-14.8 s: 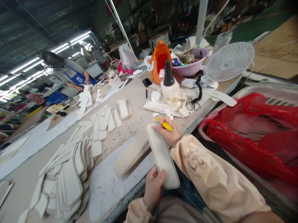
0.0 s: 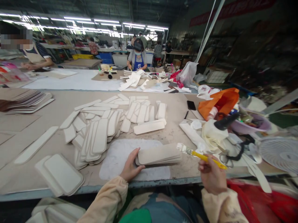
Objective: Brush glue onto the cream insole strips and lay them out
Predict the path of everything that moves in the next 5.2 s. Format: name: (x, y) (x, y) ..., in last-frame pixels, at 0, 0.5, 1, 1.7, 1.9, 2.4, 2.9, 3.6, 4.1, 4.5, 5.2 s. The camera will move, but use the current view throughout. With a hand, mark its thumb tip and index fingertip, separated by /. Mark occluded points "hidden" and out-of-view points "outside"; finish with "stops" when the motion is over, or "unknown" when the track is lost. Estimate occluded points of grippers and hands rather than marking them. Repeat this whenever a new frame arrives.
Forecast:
yellow-handled glue brush: (201, 157) (155, 155) (169, 152) (174, 154) (160, 158) (177, 157) (193, 154) (201, 156) (228, 172) (238, 180) (239, 183)
left hand: (143, 166)/(139, 150) (142, 165)/(138, 149) (142, 165)/(138, 149) (142, 164)/(139, 149) (142, 165)/(139, 150) (142, 164)/(139, 150) (141, 164)/(138, 150) (141, 163)/(138, 150) (139, 138)/(137, 133) (141, 132)/(140, 127) (138, 129)/(138, 130)
right hand: (208, 158)/(206, 156) (159, 152)/(158, 153) (172, 150)/(171, 151) (179, 153)/(177, 153) (163, 155)/(160, 156) (180, 153)/(178, 155) (196, 151)/(195, 153) (210, 156)/(206, 156) (230, 169)/(232, 174) (235, 175)/(240, 182) (235, 175)/(239, 181)

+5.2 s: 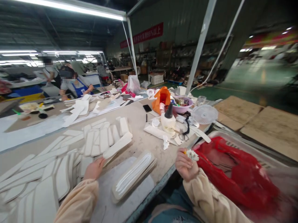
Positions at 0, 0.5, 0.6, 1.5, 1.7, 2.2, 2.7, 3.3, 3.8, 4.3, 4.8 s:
yellow-handled glue brush: (189, 154) (188, 153) (183, 150) (161, 147) (159, 150) (157, 153) (156, 152) (156, 152) (141, 166) (155, 154) (155, 149)
cream insole strip: (116, 146) (100, 149) (99, 143) (135, 169) (135, 169) (136, 171) (136, 172) (135, 173) (134, 174) (134, 173) (135, 172)
left hand: (104, 160)/(106, 160) (89, 154)/(89, 155) (84, 155)/(85, 156) (117, 180)/(119, 184) (115, 181)/(116, 175) (116, 184)/(114, 182) stops
right hand: (185, 150)/(187, 152) (186, 148)/(187, 151) (187, 148)/(188, 151) (153, 152)/(160, 148) (151, 154)/(157, 150) (151, 157)/(154, 154) (152, 157)/(153, 154) (152, 158)/(152, 156) (140, 179)/(141, 174) (151, 158)/(153, 156) (150, 155)/(153, 152)

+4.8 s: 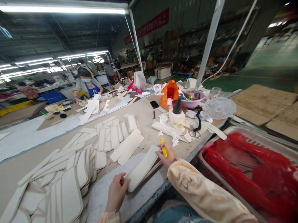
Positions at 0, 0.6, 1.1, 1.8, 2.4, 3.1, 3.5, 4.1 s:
yellow-handled glue brush: (163, 146) (164, 148) (161, 156) (164, 167) (163, 171) stops
cream insole strip: (143, 167) (144, 167) (141, 171) (142, 171) (138, 172) (136, 175) stops
beige insole backing piece: (144, 169) (145, 169) (140, 175) (141, 175) (136, 177) (133, 181) (132, 183) (132, 180)
left hand: (128, 178)/(125, 175) (129, 178)/(126, 176) (126, 163)/(119, 153) (123, 158)/(122, 156) (119, 159)/(120, 157) (124, 165)/(124, 162) (125, 165)/(124, 164) (123, 163)/(121, 161)
right hand: (158, 152)/(161, 149) (161, 153)/(162, 150) (157, 168)/(162, 161) (157, 174)/(164, 168) (156, 180)/(163, 173) (156, 183)/(165, 173) (155, 185)/(164, 175) (158, 180)/(164, 174)

